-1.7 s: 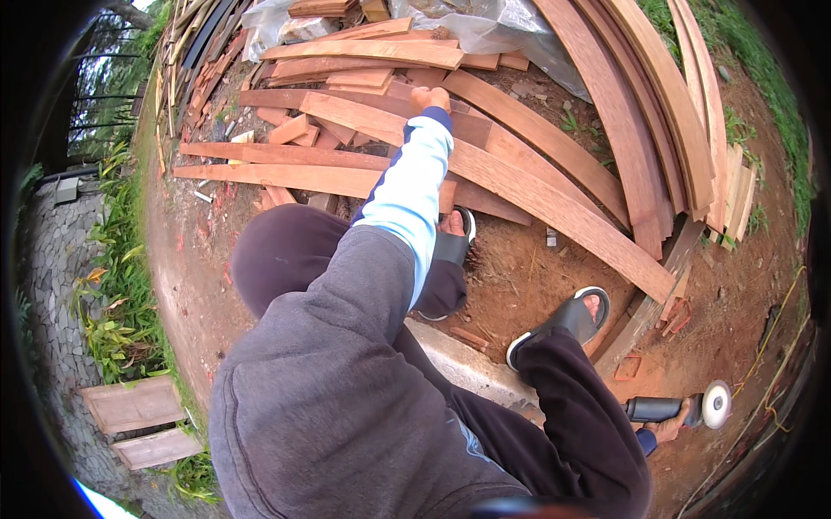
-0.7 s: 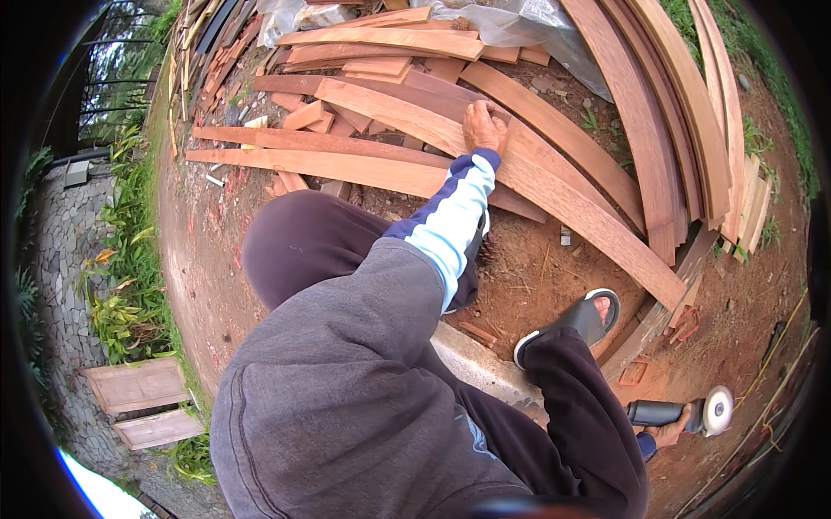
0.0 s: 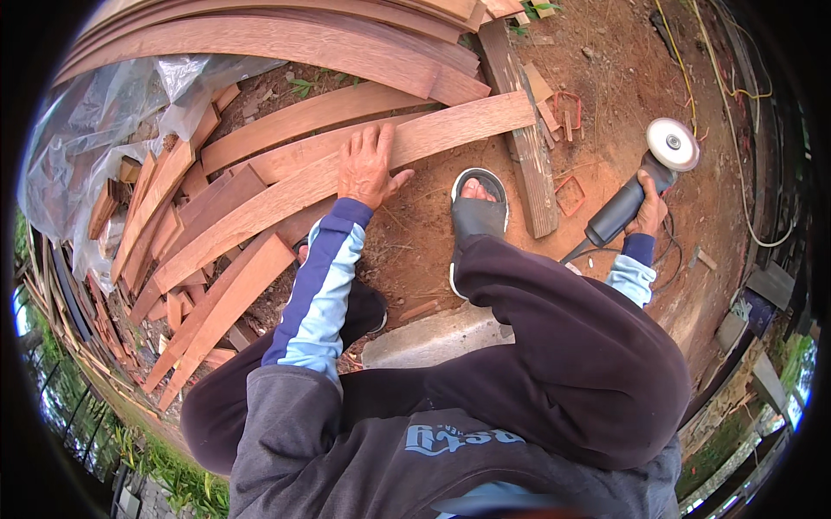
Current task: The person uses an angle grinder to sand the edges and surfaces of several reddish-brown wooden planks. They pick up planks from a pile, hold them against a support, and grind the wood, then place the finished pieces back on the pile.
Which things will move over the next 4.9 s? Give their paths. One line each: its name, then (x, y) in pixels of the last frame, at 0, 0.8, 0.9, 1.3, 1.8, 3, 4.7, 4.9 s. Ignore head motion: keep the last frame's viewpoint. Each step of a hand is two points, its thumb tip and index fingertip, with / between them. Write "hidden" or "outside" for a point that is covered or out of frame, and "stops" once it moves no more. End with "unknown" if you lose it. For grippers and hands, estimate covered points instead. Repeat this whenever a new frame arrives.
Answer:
angle grinder: (641, 188) (652, 168) (656, 170) (658, 164) (651, 168) (647, 165) (656, 159) (662, 159)
reddish-brown wooden plank: (331, 175) (238, 204) (213, 214) (198, 235) (184, 248) (194, 244) stops
long reddish-brown plank with dark blemishes: (231, 305) (231, 305) (231, 305) (231, 305) (231, 305) (232, 301) (269, 280) (273, 271)
left hand: (408, 170)/(391, 125) (273, 212)/(266, 150) (238, 225)/(226, 171) (207, 248)/(195, 207) (183, 262)/(172, 233) (269, 291)/(246, 260) (338, 256)/(311, 230) (234, 295)/(223, 307)
right hand: (640, 172)/(642, 174) (649, 157)/(644, 168) (650, 156)/(645, 167) (650, 154)/(648, 165) (645, 151)/(641, 162) (638, 150)/(637, 160) (649, 148)/(647, 158) (658, 152)/(655, 157)

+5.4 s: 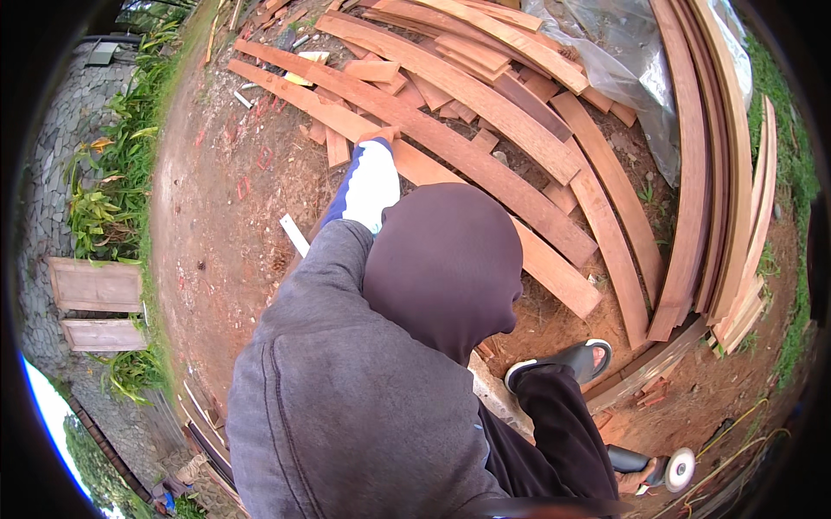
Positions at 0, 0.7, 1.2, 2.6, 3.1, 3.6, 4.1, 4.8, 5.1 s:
angle grinder: (651, 467) (651, 474) (636, 484) outside outside outside outside outside outside
long reddish-brown plank with dark blemishes: (413, 161) (467, 157) (462, 178) hidden hidden hidden hidden (692, 302) (644, 279)
left hand: (400, 133)/(384, 136) (444, 127)/(437, 126) (405, 123)/(407, 132) unknown
right hand: (648, 470)/(649, 465) (650, 473)/(646, 471) (646, 477)/(637, 476) outside outside outside outside outside outside

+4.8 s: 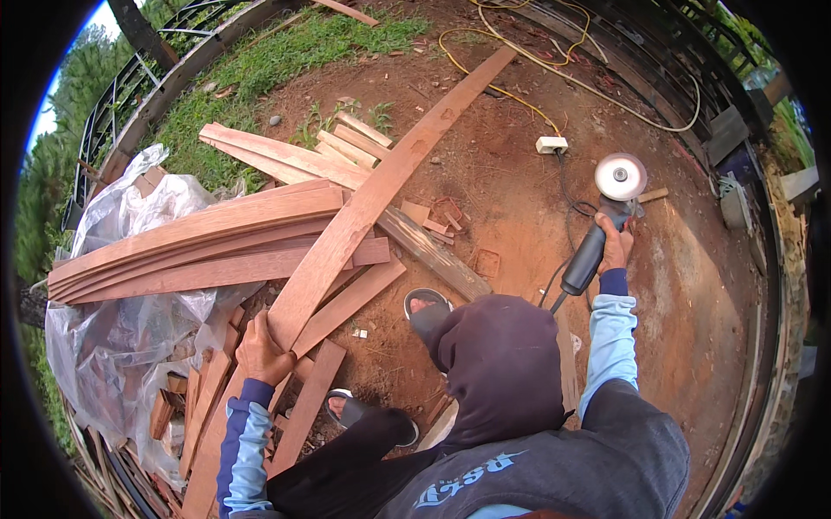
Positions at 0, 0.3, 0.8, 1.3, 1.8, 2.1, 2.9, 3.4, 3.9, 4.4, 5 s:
angle grinder: (604, 227) (599, 226) (565, 215) (538, 204) (539, 205) (524, 218) (503, 228) (486, 223) (485, 233) stops
long reddish-brown plank with dark blemishes: (325, 257) (333, 297) (326, 297) (325, 316) (343, 316) (370, 296) (376, 291) (370, 297) stops
left hand: (288, 349)/(265, 309) (307, 365)/(286, 331) (310, 361)/(284, 328) (364, 298)/(334, 273) (363, 312)/(348, 293) (371, 320)/(354, 299) (382, 309)/(360, 292) stops
right hand: (602, 212)/(604, 216) (591, 215)/(594, 218) (555, 208)/(560, 209) (526, 198)/(537, 195) (527, 203)/(537, 192) (514, 216)/(523, 207) (492, 235)/(501, 227) (483, 238)/(491, 217) (483, 246)/(493, 225) stops

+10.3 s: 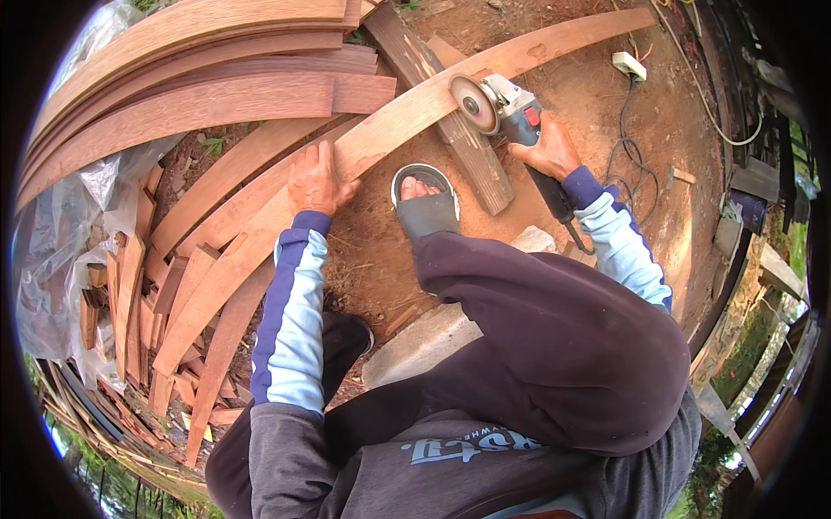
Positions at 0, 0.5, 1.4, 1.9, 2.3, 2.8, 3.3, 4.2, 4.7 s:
angle grinder: (522, 126) (522, 123) (521, 120) (521, 119) (521, 117) (520, 115) (519, 112) (518, 108) (514, 100)
right hand: (515, 146)/(536, 127) (514, 144)/(535, 125) (514, 141)/(534, 125) (513, 140)/(532, 122) (512, 138)/(531, 121) (511, 135)/(529, 118) (510, 134)/(529, 116) (509, 130)/(529, 112) (506, 120)/(525, 103)

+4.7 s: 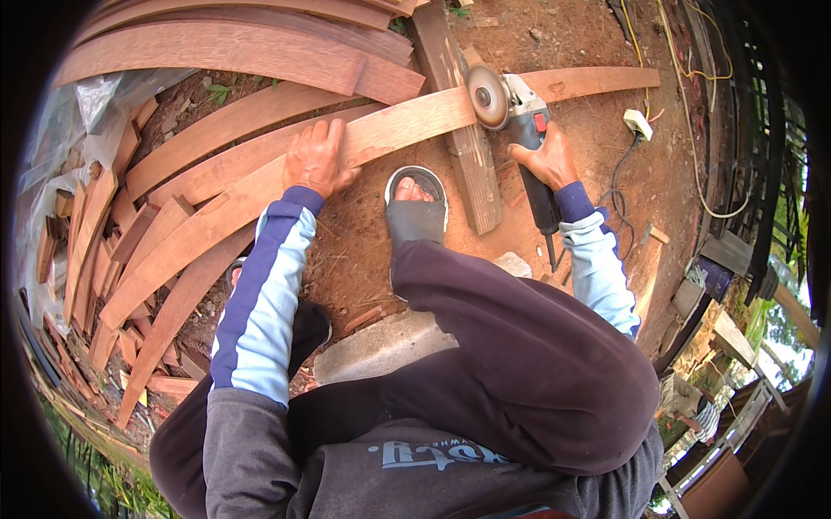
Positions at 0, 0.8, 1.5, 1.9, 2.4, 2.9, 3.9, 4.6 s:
angle grinder: (527, 130) (534, 157) (592, 165) (598, 170) (595, 170) (591, 169) (593, 155) (602, 153)
long reddish-brown plank with dark blemishes: (340, 145) (340, 145) (286, 183) (296, 179) (294, 179) (282, 187) (237, 208) (145, 263)
left hand: (348, 165)/(337, 130) (349, 167)/(337, 131) (405, 158)/(404, 112) (453, 142)/(463, 135) (446, 150)/(445, 143) (460, 140)/(449, 93) (295, 203)/(279, 160) (151, 292)/(131, 254)
right hand: (515, 147)/(535, 135) (525, 174)/(545, 158) (577, 165)/(596, 164) (584, 165)/(598, 169) (581, 165)/(594, 167) (578, 165)/(594, 166) (579, 150)/(596, 145) (587, 147)/(604, 144)

